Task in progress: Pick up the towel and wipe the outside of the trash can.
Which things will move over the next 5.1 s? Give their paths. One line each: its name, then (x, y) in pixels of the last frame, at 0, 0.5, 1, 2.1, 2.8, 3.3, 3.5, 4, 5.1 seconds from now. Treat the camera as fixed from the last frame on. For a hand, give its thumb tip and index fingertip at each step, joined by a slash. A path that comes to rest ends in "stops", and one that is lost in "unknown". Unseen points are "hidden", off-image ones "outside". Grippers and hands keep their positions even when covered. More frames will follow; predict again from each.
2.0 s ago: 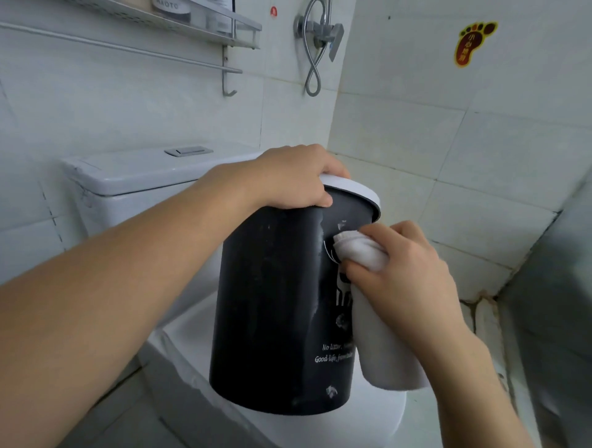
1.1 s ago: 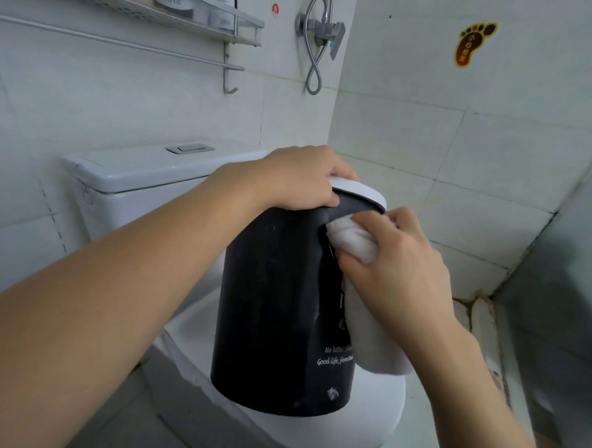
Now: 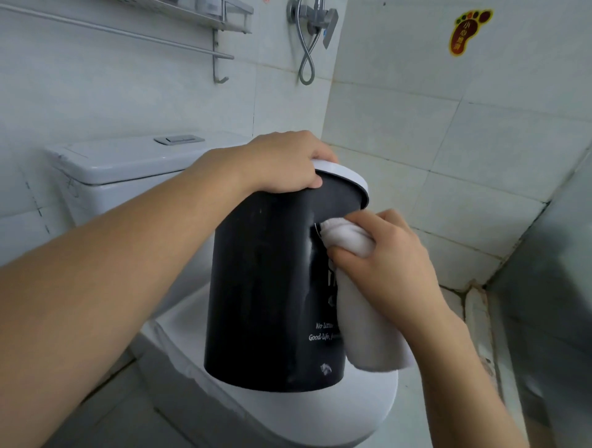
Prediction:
round black trash can with white rim: (278, 272) (277, 264) (275, 259) stops
white towel: (364, 300) (383, 325) (354, 336) (357, 335) (353, 334) (344, 337) (346, 337) (348, 336) (348, 331)
left hand: (316, 179)/(339, 169) (322, 214)/(323, 159) (322, 213)/(318, 156) stops
right hand: (335, 244)/(337, 226) (356, 272)/(356, 252) (324, 280)/(328, 259) (329, 283)/(331, 261) (325, 279)/(328, 257) (318, 280)/(320, 263) (321, 280)/(325, 264) (324, 283)/(324, 265) (317, 285)/(312, 264)

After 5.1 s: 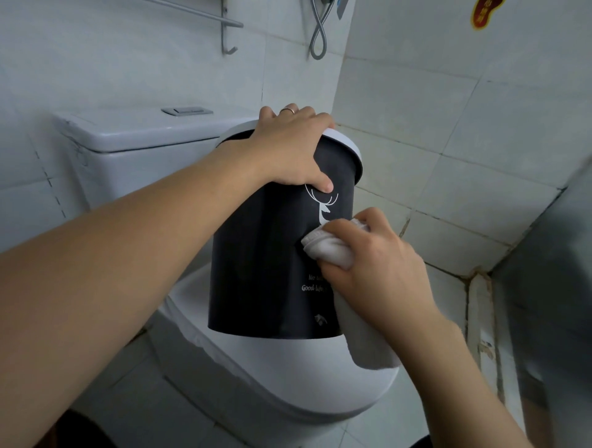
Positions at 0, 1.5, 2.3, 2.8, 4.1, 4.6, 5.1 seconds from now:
white towel: (356, 303) (361, 359) (340, 378) (348, 373) (352, 376) (351, 374) (347, 379)
left hand: (332, 186)/(329, 126) (314, 217)/(321, 135) (313, 214)/(320, 131) (315, 215)/(322, 133) (317, 213)/(317, 132) (321, 215)/(323, 133) (314, 213)/(317, 127)
right hand: (327, 257)/(322, 237) (334, 303)/(336, 285) (307, 328)/(307, 299) (317, 317)/(320, 293) (324, 328)/(329, 309) (319, 331)/(327, 310) (314, 339)/(318, 314)

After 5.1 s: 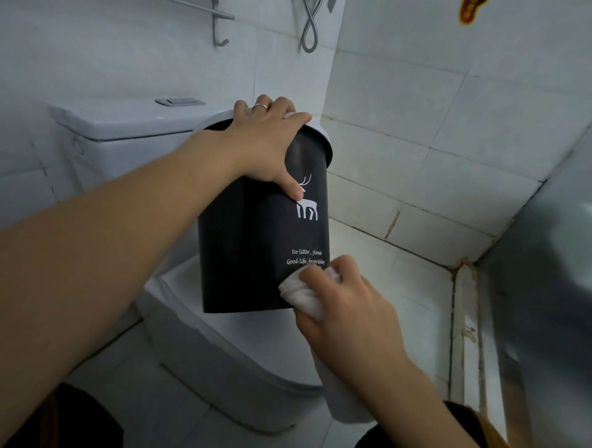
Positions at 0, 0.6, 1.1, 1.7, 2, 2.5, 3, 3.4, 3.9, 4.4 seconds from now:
round black trash can with white rim: (265, 214) (263, 214) (269, 227) (282, 224) (282, 224) (279, 221) (281, 221) (279, 228) (279, 226) (264, 240)
white towel: (331, 346) (333, 331) (363, 318) (356, 300) (352, 268) (338, 304) (334, 343) (348, 220) (351, 281) (325, 291)
left hand: (302, 199)/(306, 118) (298, 201)/(307, 114) (316, 131)/(314, 119) (314, 146)/(307, 120) (316, 147)/(308, 119) (313, 145)/(302, 118) (316, 146)/(307, 118) (313, 143)/(311, 118) (316, 147)/(310, 117) (285, 151)/(276, 124)
right hand: (301, 312)/(306, 290) (306, 287)/(309, 265) (339, 262)/(343, 244) (330, 244)/(335, 224) (325, 213)/(334, 200) (316, 257)/(324, 239) (303, 293)/(314, 271) (320, 162)/(333, 148) (320, 228)/(327, 212) (304, 230)/(317, 213)

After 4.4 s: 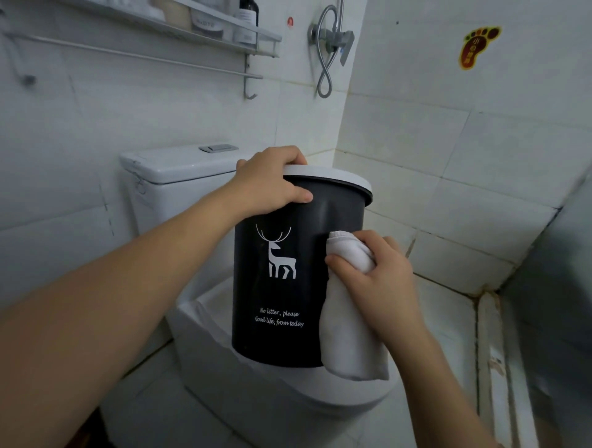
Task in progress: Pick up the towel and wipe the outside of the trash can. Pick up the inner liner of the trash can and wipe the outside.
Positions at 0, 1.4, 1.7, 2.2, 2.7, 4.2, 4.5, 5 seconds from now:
round black trash can with white rim: (294, 266) outside outside outside outside outside stops
white towel: (350, 309) (240, 437) outside outside outside outside outside outside
left hand: (312, 192)/(305, 170) outside/(148, 446) outside outside outside outside outside outside
right hand: (330, 257)/(341, 243) (203, 372)/(222, 353) (194, 389)/(213, 373) (186, 438)/(208, 418) outside/(209, 425) outside/(145, 433) outside/(148, 435) (124, 440)/(145, 411)

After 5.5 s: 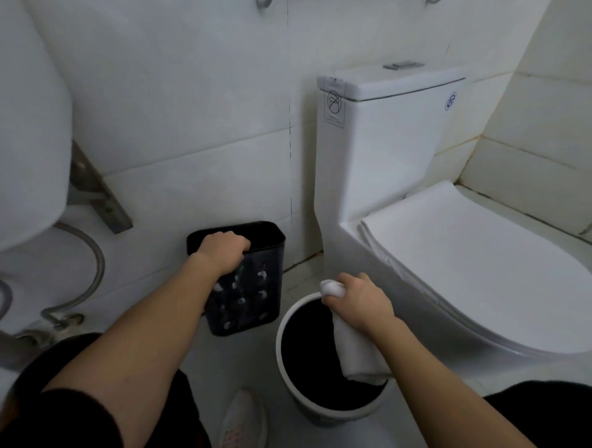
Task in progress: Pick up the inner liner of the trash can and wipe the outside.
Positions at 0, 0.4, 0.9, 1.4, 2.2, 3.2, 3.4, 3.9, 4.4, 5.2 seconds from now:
white towel: (354, 336) (376, 322) (448, 312) (540, 289) outside (577, 209) (566, 210) (559, 209) (566, 209) (556, 202)
rectangular black inner liner bin: (239, 277) (259, 225) (335, 197) (463, 181) (495, 197) (484, 198) (480, 199) (478, 198) stops
left hand: (239, 254)/(242, 254) (253, 187)/(255, 184) (343, 124)/(342, 114) (479, 112)/(484, 101) (526, 116)/(536, 113) (543, 139)/(545, 132) (532, 140)/(540, 128) (533, 140)/(546, 126) (534, 138)/(548, 120) (528, 136)/(541, 122)
right hand: (324, 294)/(336, 288) (350, 270)/(362, 267) (429, 253)/(437, 250) (534, 220)/(543, 214) outside (550, 167)/(571, 156) (546, 166)/(569, 151) (531, 172)/(559, 142) (541, 169)/(564, 142) (532, 179)/(565, 141)

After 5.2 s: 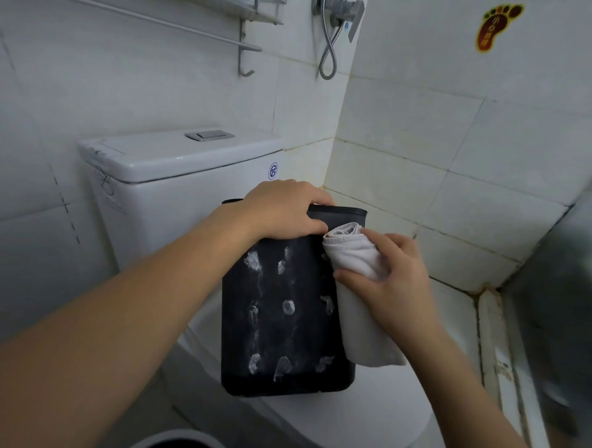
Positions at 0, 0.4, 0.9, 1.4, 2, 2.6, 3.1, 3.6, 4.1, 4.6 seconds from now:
white towel: (361, 297) (357, 299) (366, 305) (379, 297) (368, 286) (366, 283) (366, 277) (371, 286) (372, 302) (368, 309)
right hand: (337, 273)/(357, 230) (339, 279)/(362, 229) (348, 283)/(358, 240) (360, 266)/(368, 227) (358, 271)/(356, 231) (358, 286)/(348, 249) (361, 286)/(349, 248) (361, 277)/(356, 238) (353, 285)/(349, 243) (327, 282)/(352, 241)

